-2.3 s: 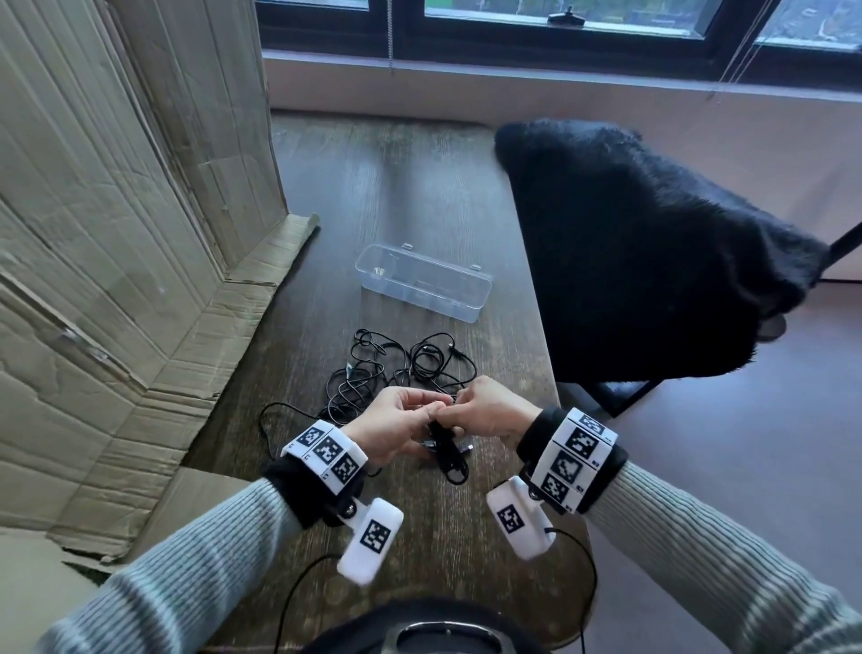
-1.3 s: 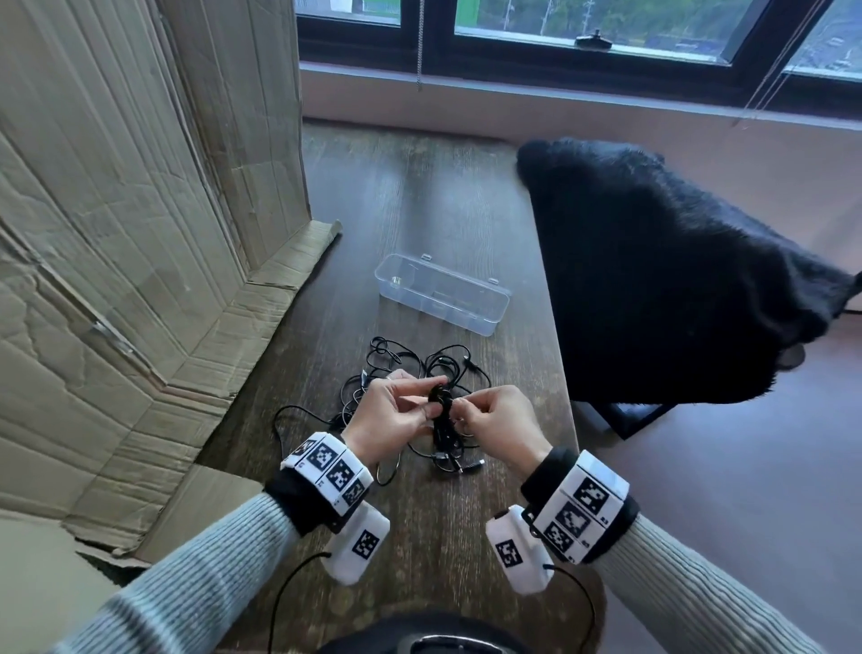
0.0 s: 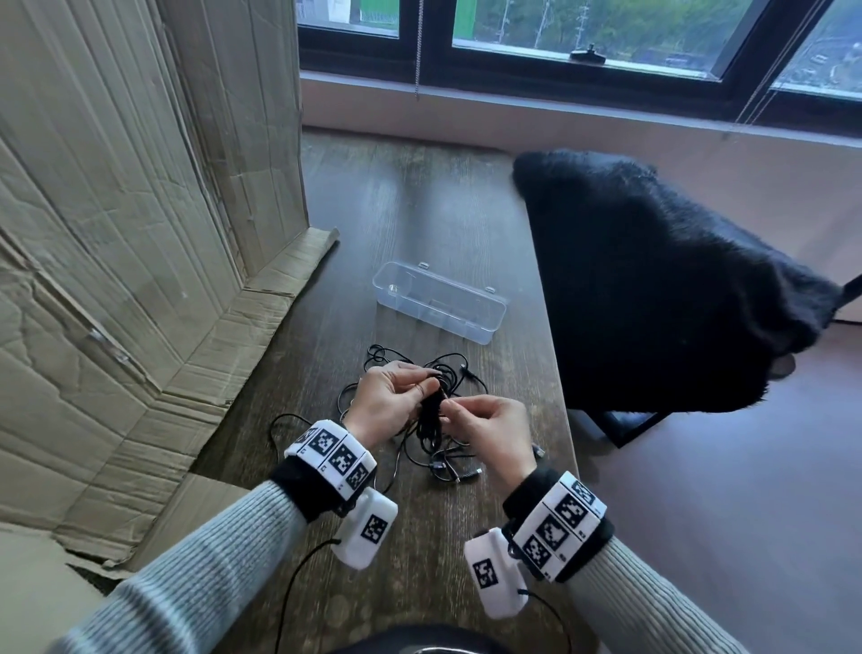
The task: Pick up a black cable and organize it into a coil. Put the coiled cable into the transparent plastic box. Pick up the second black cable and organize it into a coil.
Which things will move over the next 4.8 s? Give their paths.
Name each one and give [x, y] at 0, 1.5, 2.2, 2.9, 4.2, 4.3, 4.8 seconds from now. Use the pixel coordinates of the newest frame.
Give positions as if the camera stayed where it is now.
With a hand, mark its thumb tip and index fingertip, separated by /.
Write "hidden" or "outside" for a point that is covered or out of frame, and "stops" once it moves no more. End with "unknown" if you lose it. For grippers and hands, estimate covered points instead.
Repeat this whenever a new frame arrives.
black cable, tightly bundled: [431, 415] [494, 295] [493, 356] [510, 361] [512, 358] [513, 358] [515, 370]
long black USB cable: hidden [403, 448] [403, 448] [403, 448] [403, 448] [403, 448] [386, 474]
transparent plastic box: [439, 301] [438, 299] [471, 344] stops
left hand: [435, 380]/[439, 371] [308, 501]/[313, 480] [307, 496]/[315, 481] [306, 493]/[315, 481] [306, 492]/[315, 480] [308, 492]/[315, 480] [332, 494]/[340, 479]
right hand: [443, 403]/[446, 405] [493, 309]/[494, 318] [502, 366]/[508, 368] [517, 344]/[522, 333] [514, 369]/[512, 372] [511, 368]/[517, 361] [409, 494]/[388, 497]

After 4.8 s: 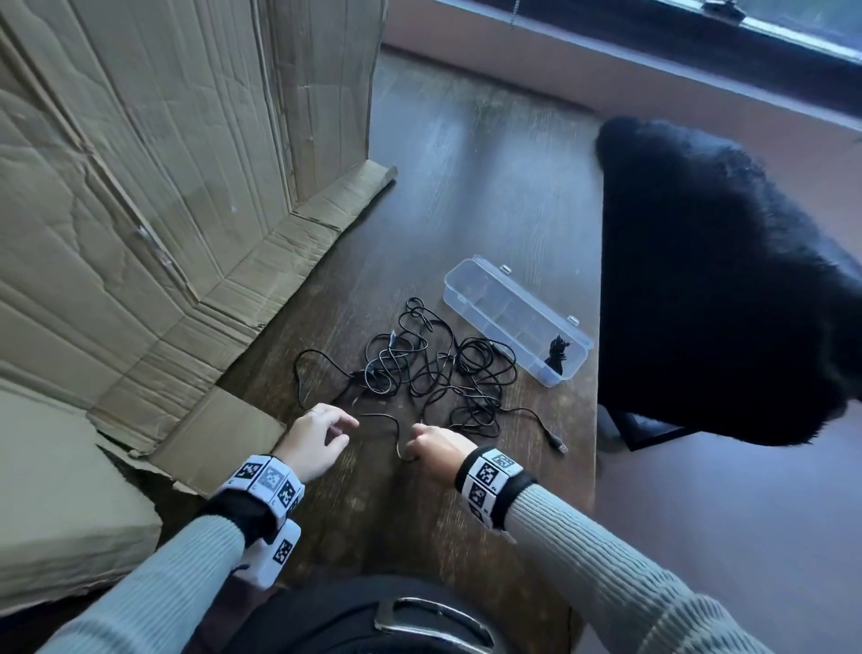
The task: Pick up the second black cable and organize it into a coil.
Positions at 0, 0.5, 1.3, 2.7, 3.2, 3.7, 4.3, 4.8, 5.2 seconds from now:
long black USB cable: [400, 429] [457, 338] [530, 275] [508, 322] [540, 303] [621, 312] [599, 269] [531, 363] [530, 400]
left hand: [346, 438]/[357, 426] [444, 376]/[445, 368] [456, 229]/[476, 207] [462, 277]/[476, 250] [520, 302]/[531, 289] [399, 348]/[394, 353] [509, 246]/[524, 230] [563, 340]/[565, 329] [551, 391]/[555, 382]
right hand: [421, 456]/[400, 453] [496, 320]/[475, 325] [599, 330]/[653, 274] [619, 297]/[591, 268] [566, 309]/[540, 327] outside/[860, 292] [574, 346]/[672, 241] [519, 377]/[506, 372] [505, 405]/[493, 418]

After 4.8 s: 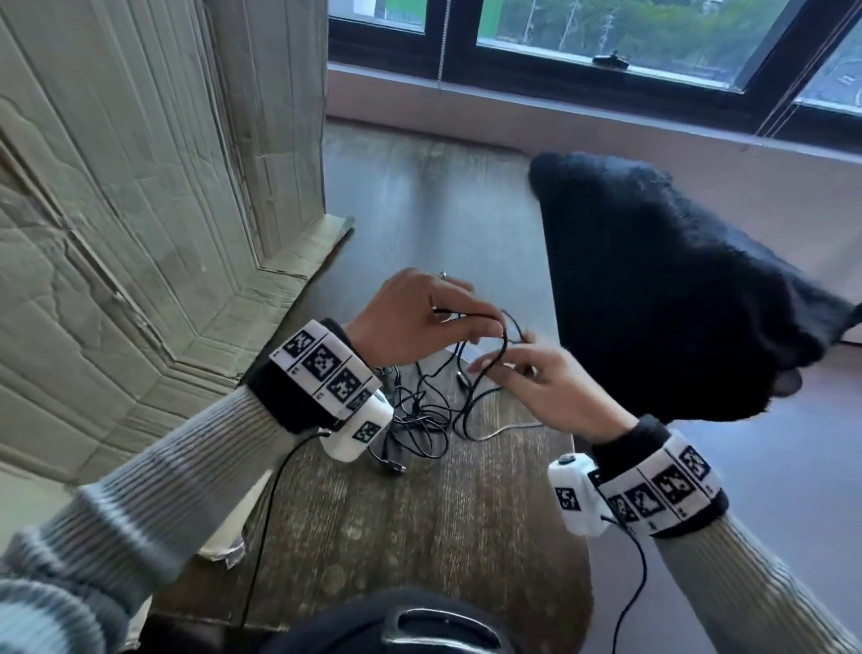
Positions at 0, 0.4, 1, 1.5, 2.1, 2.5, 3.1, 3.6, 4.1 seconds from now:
long black USB cable: [490, 357] [498, 394] [511, 401] [435, 378] [408, 394] [455, 393] [430, 369] [411, 365] [453, 404]
left hand: [503, 320]/[506, 314] [506, 371]/[509, 365] [381, 341]/[381, 355] [393, 319]/[415, 338] [386, 296]/[397, 307] [453, 424]/[449, 409] [419, 339]/[429, 351] [409, 334]/[419, 343] [466, 407]/[459, 430]
right hand: [478, 366]/[467, 363] [473, 396]/[465, 411] [540, 425]/[537, 453] [469, 394]/[470, 367] [423, 411]/[426, 449] [470, 383]/[462, 386] [462, 414]/[454, 410] [441, 421]/[440, 444] [477, 382]/[479, 387]

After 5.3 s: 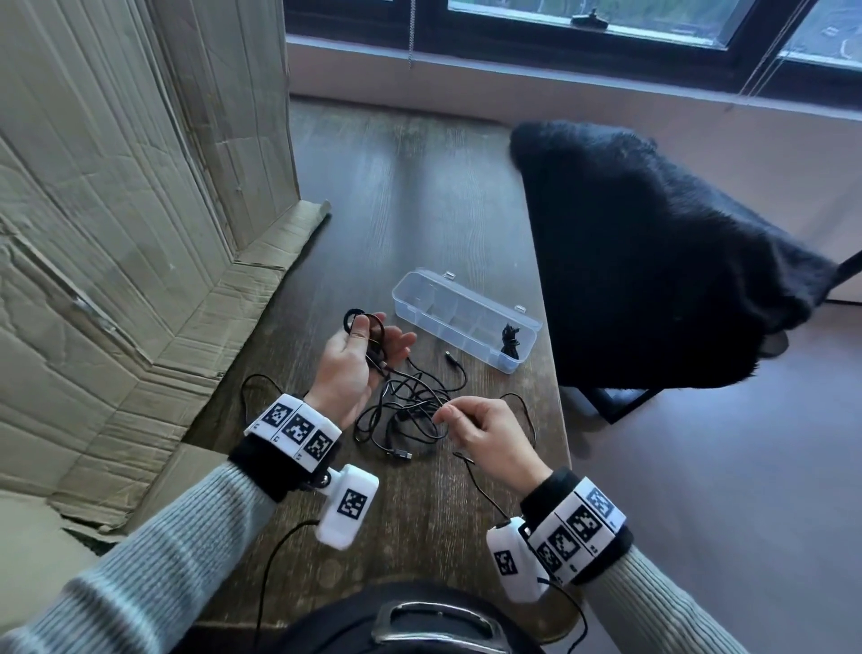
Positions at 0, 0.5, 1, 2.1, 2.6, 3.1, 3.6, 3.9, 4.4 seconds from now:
long black USB cable: [372, 342] [383, 339] [429, 403] [382, 342] [422, 384] [380, 363] [379, 362] [394, 367] [417, 386]
left hand: [362, 316]/[387, 319] [380, 317]/[403, 332] [443, 427]/[423, 427] [390, 321]/[402, 340] [451, 387]/[426, 404] [379, 338]/[393, 347] [383, 344]/[392, 356] [401, 343]/[406, 367] [433, 375]/[443, 396]
right hand: [445, 406]/[435, 422] [416, 430]/[412, 444] [444, 390]/[448, 398] [431, 378]/[428, 395] [435, 375]/[435, 374] [435, 384]/[437, 387] [416, 403]/[413, 411] [447, 394]/[444, 402] [456, 364]/[453, 362]

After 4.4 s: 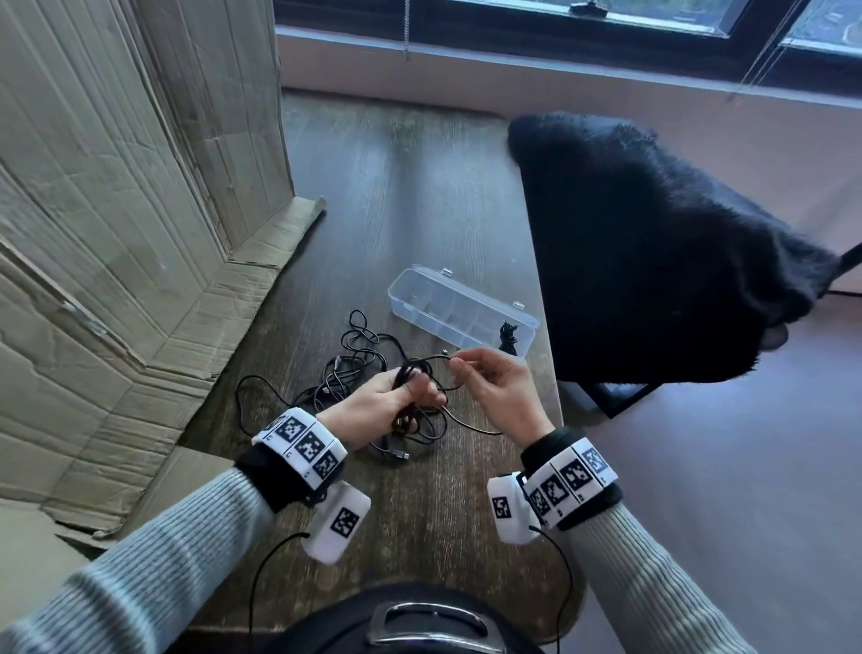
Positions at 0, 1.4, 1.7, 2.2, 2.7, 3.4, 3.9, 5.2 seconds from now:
long black USB cable: [412, 388] [386, 343] [372, 333] [368, 347] [386, 347] [429, 402] [445, 382] [444, 385]
left hand: [428, 376]/[439, 397] [411, 350]/[405, 372] [382, 299]/[389, 326] [368, 315]/[381, 326] [362, 310]/[408, 347] [420, 370]/[438, 344] [440, 383]/[441, 368] [421, 385]/[423, 391]
right hand: [452, 365]/[449, 362] [462, 318]/[475, 322] [451, 359]/[444, 374] [417, 399]/[414, 417] [410, 416]/[407, 411] [420, 397]/[424, 384] [445, 370]/[451, 378] [458, 351]/[450, 355]

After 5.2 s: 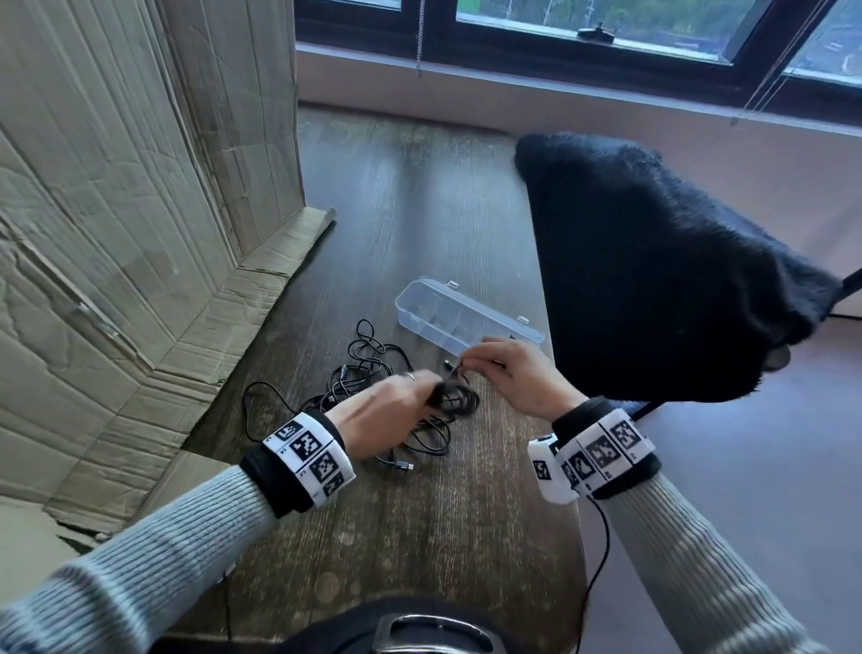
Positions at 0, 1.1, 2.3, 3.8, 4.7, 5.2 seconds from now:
long black USB cable: [451, 396] [425, 352] [395, 356] [413, 348] [397, 385] [412, 387]
left hand: [429, 396]/[431, 402] [419, 363]/[425, 366] [397, 365]/[407, 346] [412, 354]/[415, 336] [403, 364]/[406, 363] [410, 377]/[419, 366]
right hand: [466, 363]/[458, 367] [439, 347]/[425, 354] [413, 360]/[426, 355] [448, 348]/[441, 332] [403, 377]/[414, 375] [412, 383]/[426, 393]

